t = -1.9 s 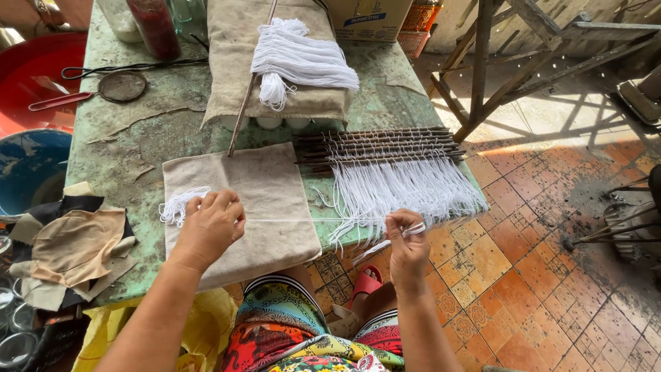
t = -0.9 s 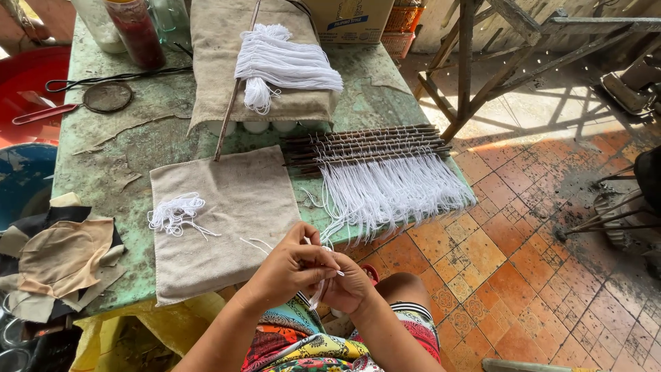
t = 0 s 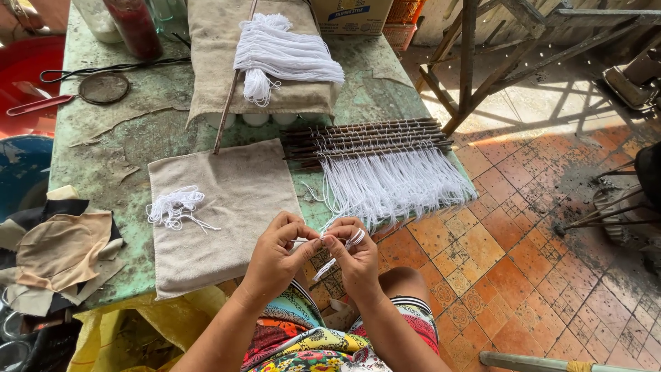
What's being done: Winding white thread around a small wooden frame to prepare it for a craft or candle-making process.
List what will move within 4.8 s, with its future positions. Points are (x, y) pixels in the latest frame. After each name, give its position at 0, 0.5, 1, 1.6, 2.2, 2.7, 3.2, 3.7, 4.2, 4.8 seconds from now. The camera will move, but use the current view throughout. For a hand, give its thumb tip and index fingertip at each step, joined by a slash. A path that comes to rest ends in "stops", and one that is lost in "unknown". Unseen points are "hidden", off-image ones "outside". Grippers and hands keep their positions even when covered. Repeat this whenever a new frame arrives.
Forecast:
small tangled clump of white thread: (175, 207) (175, 207) (176, 203) (247, 217) (263, 236) (171, 209) (156, 213) stops
bunch of knotted white thread loops: (343, 249) (323, 263) (404, 235) (311, 222) (312, 224) (362, 238) (351, 229) (371, 221) (373, 239) (361, 241)
left hand: (321, 242)/(320, 238) (318, 239)/(321, 235) (164, 188)/(164, 191) (254, 203)/(251, 204) (279, 215)/(284, 209) (183, 196)/(179, 180) (281, 215)/(283, 223) (265, 207)/(262, 206) (266, 205)/(260, 204) (229, 229)/(223, 228)
right hand: (329, 236)/(327, 237) (313, 290)/(310, 288) (418, 209)/(414, 179) (289, 226)/(284, 201) (303, 199)/(303, 200) (354, 218)/(353, 219) (342, 207)/(340, 211) (354, 217)/(353, 220) (375, 220)/(372, 222) (358, 228)/(353, 229)

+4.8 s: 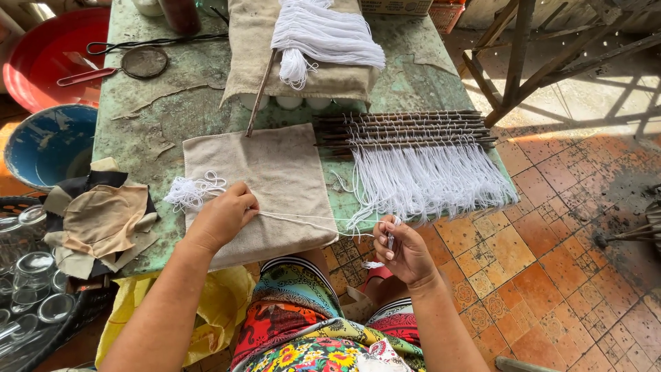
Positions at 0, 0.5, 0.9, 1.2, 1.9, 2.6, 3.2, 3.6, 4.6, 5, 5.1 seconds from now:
small tangled clump of white thread: (190, 192) (190, 192) (190, 192) (190, 192) (190, 192) (190, 192) (190, 192) (191, 184) (292, 218) (188, 172) (166, 168)
bunch of knotted white thread loops: (390, 240) (415, 235) (374, 230) (381, 236) (375, 232) (380, 238) (415, 244) (429, 223) (349, 225) (390, 226) (402, 226)
left hand: (257, 214)/(252, 213) (256, 208)/(251, 209) (347, 219)/(361, 213) (348, 230)/(348, 230) (341, 226)/(341, 220) (348, 231)/(346, 226) (302, 221)/(305, 219) (222, 194)/(215, 196) (279, 225)/(285, 223) (156, 161)/(170, 158) (132, 159)/(148, 149)
right hand: (388, 225)/(383, 226) (417, 213)/(417, 213) (343, 227)/(343, 231) (349, 230)/(350, 225) (353, 228)/(349, 229) (388, 217)/(380, 229) (468, 217)/(458, 209) (426, 215)/(430, 178) (334, 215)/(333, 216) (371, 218)/(373, 221) (383, 216)/(384, 220)

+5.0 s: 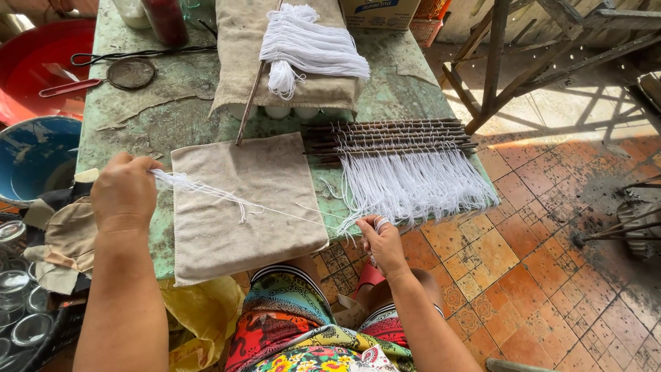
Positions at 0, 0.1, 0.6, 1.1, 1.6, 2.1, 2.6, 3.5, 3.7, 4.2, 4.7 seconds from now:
small tangled clump of white thread: (176, 181) (154, 177) (178, 189) stops
bunch of knotted white thread loops: (378, 229) (389, 229) (385, 228) (393, 249) (401, 250) (404, 245) (380, 248) (333, 285) (351, 257) (368, 246) (362, 248)
left hand: (143, 170)/(157, 167) (118, 169)/(135, 159) (301, 205)/(301, 204) (284, 196)/(280, 197) (275, 209)/(271, 211) (276, 220)/(267, 220) (331, 232)/(338, 233) (348, 255)/(348, 252) (333, 236)/(332, 234) (341, 248)/(341, 250) (337, 243)/(336, 241)
right hand: (360, 221)/(361, 225) (371, 220)/(372, 224) (369, 221)/(367, 222) (396, 220)/(393, 227) (402, 224)/(399, 231) (415, 222)/(409, 224) (347, 245)/(346, 247) (334, 245)/(331, 250) (340, 243)/(341, 240) (343, 241)/(342, 241) (369, 235)/(365, 244)

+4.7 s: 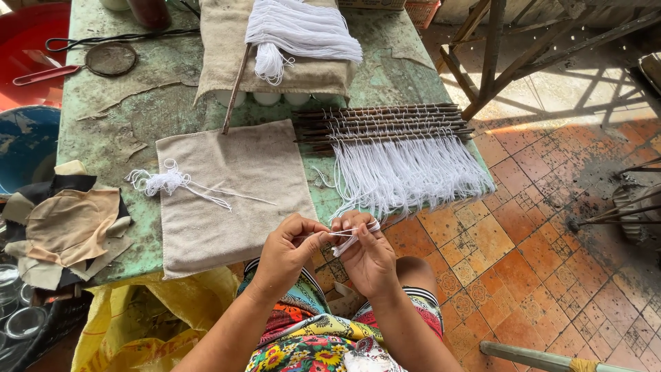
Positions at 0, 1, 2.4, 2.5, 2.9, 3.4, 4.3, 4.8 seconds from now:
small tangled clump of white thread: (163, 181) (163, 181) (161, 182) (154, 190) stops
bunch of knotted white thread loops: (353, 238) (410, 217) (381, 222) (379, 223) (380, 224) (391, 221) (387, 237) (365, 242)
left hand: (328, 232)/(328, 231) (271, 201)/(265, 203) (161, 186)/(149, 170) (220, 179)/(218, 178) (283, 204)/(276, 204) (243, 188)/(236, 190) (254, 205)/(242, 204) (342, 234)/(347, 223)
right hand: (360, 224)/(357, 234) (394, 215)/(405, 175) (360, 217)/(359, 219) (358, 216)/(357, 218) (359, 217)/(357, 219) (378, 210)/(375, 219) (391, 211)/(390, 211) (336, 235)/(334, 235)

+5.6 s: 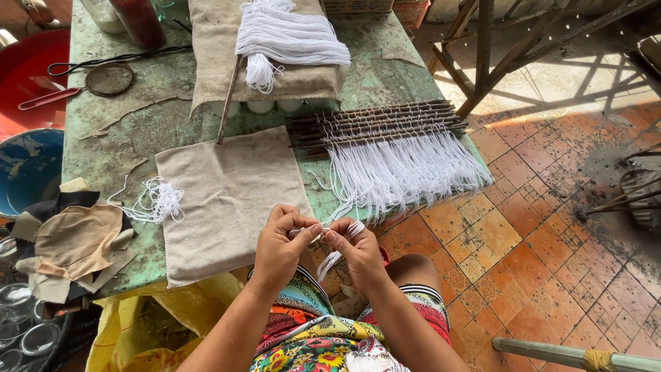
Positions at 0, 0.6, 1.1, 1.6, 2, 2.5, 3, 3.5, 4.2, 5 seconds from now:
small tangled clump of white thread: (160, 199) (160, 199) (160, 199) (160, 199) (153, 197) (182, 217) (227, 227) (164, 168) (166, 187) (166, 187)
bunch of knotted white thread loops: (344, 243) (346, 245) (343, 246) (393, 241) (384, 226) (300, 222) (315, 232) (423, 213) (404, 239) (358, 242)
left hand: (319, 225)/(318, 225) (326, 234)/(327, 234) (327, 230)/(327, 228) (230, 220)/(235, 218) (191, 205)/(185, 209) (272, 222)/(263, 226) (233, 241)/(231, 226) (154, 169)/(157, 170) (269, 218)/(278, 223) (290, 242)/(299, 244)
right hand: (328, 232)/(328, 232) (334, 233)/(332, 230) (348, 246)/(347, 256) (429, 210)/(428, 177) (365, 224)/(374, 182) (272, 229)/(270, 209) (309, 205)/(309, 208) (431, 187)/(425, 189) (396, 218)/(393, 217) (339, 238)/(331, 240)

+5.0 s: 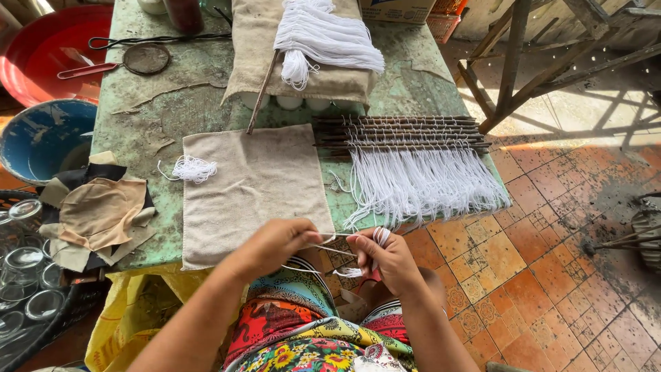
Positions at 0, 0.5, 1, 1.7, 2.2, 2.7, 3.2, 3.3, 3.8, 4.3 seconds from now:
bunch of knotted white thread loops: (378, 245) (379, 245) (381, 246) (356, 248) (392, 232) (369, 248) (357, 249) (366, 240) (373, 243) (374, 242)
left hand: (313, 236)/(320, 239) (231, 185)/(229, 183) (268, 196)/(265, 197) (231, 208)/(225, 210) (273, 202)/(271, 204) (351, 233)/(351, 231) (345, 226)/(344, 220) (343, 225)/(343, 218) (347, 233)/(347, 232) (350, 229)/(350, 226)
right hand: (359, 238)/(351, 240) (365, 230)/(359, 230) (371, 226)/(364, 226) (343, 239)/(339, 241) (362, 227)/(364, 228) (351, 233)/(351, 231) (347, 231)/(344, 231) (349, 232)/(347, 232) (352, 231)/(354, 229) (386, 231)/(379, 242)

